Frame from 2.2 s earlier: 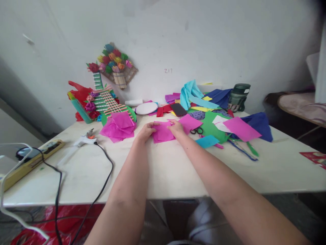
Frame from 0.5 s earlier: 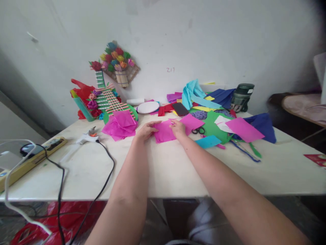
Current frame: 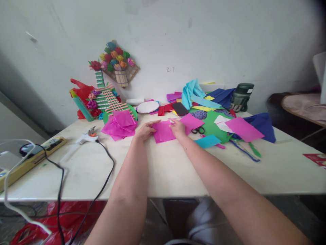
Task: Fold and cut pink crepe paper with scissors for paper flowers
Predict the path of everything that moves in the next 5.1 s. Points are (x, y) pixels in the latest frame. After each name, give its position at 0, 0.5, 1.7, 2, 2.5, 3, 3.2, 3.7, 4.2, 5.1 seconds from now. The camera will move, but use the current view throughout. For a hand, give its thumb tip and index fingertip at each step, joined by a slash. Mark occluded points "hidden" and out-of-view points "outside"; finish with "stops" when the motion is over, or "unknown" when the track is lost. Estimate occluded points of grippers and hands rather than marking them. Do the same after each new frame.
left hand: (157, 132)/(161, 121) (157, 132)/(161, 124) (157, 129)/(152, 120) (157, 126)/(155, 125) (156, 128)/(153, 127) (154, 127)/(153, 127) (155, 124)/(153, 127) (157, 131)/(154, 131) (153, 130)/(150, 129) (151, 127)/(150, 126)
right hand: (170, 126)/(170, 120) (171, 126)/(170, 120) (155, 138)/(157, 127) (154, 138)/(156, 127) unknown

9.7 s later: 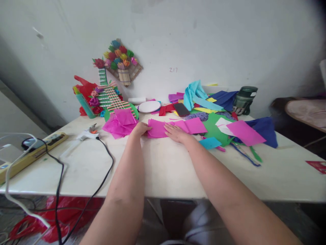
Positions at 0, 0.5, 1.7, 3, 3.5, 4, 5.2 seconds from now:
right hand: (165, 132)/(164, 126) (165, 132)/(165, 126) (159, 134)/(158, 126) (155, 133)/(155, 126) (154, 135)/(154, 129) (155, 135)/(155, 128) (165, 132)/(164, 126)

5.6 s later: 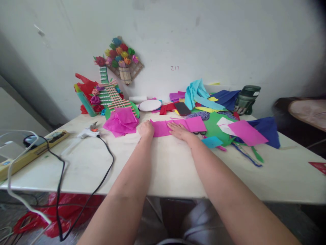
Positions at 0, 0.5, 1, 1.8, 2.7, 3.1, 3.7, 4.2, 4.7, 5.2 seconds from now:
left hand: (150, 124)/(149, 125) (148, 124)/(148, 125) (149, 124)/(147, 125) (149, 125)/(148, 125) (149, 125)/(148, 125) (149, 124)/(148, 125) (158, 126)/(149, 127) (151, 127)/(149, 126) (155, 125)/(153, 125) (156, 126)/(156, 127)
right hand: (169, 131)/(167, 124) (172, 130)/(170, 123) (172, 130)/(170, 124) (173, 130)/(170, 124) (163, 126)/(162, 120) (157, 132)/(158, 126) (157, 133)/(158, 126) (157, 133)/(158, 126) (158, 133)/(157, 128) (158, 134)/(159, 126)

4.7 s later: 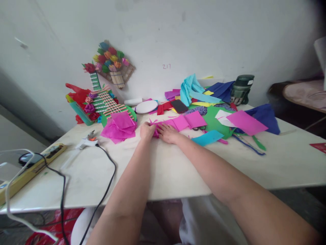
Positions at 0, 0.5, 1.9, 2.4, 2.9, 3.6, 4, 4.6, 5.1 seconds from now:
right hand: (157, 134)/(156, 129) (157, 135)/(158, 126) (159, 135)/(157, 128) (158, 135)/(156, 129) (166, 124)/(161, 121) (164, 130)/(159, 127) (165, 128)/(156, 123) (162, 132)/(156, 127) (160, 132)/(156, 130)

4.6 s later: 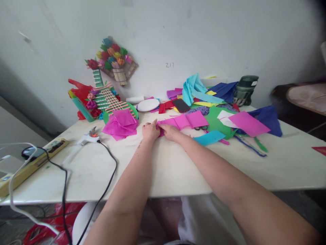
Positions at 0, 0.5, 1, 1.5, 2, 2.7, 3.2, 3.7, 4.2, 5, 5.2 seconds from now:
left hand: (158, 128)/(156, 120) (154, 125)/(151, 127) (158, 128)/(155, 129) (158, 128)/(158, 127) (160, 127)/(160, 128) (158, 128)/(159, 125) (160, 131)/(161, 123) stops
right hand: (164, 130)/(157, 125) (161, 131)/(158, 128) (162, 131)/(158, 128) (162, 131)/(158, 129) (163, 131)/(160, 122) (163, 131)/(159, 125) (163, 131)/(159, 128) (162, 131)/(159, 129) (163, 131)/(159, 125) (170, 130)/(161, 122) (171, 129)/(162, 123)

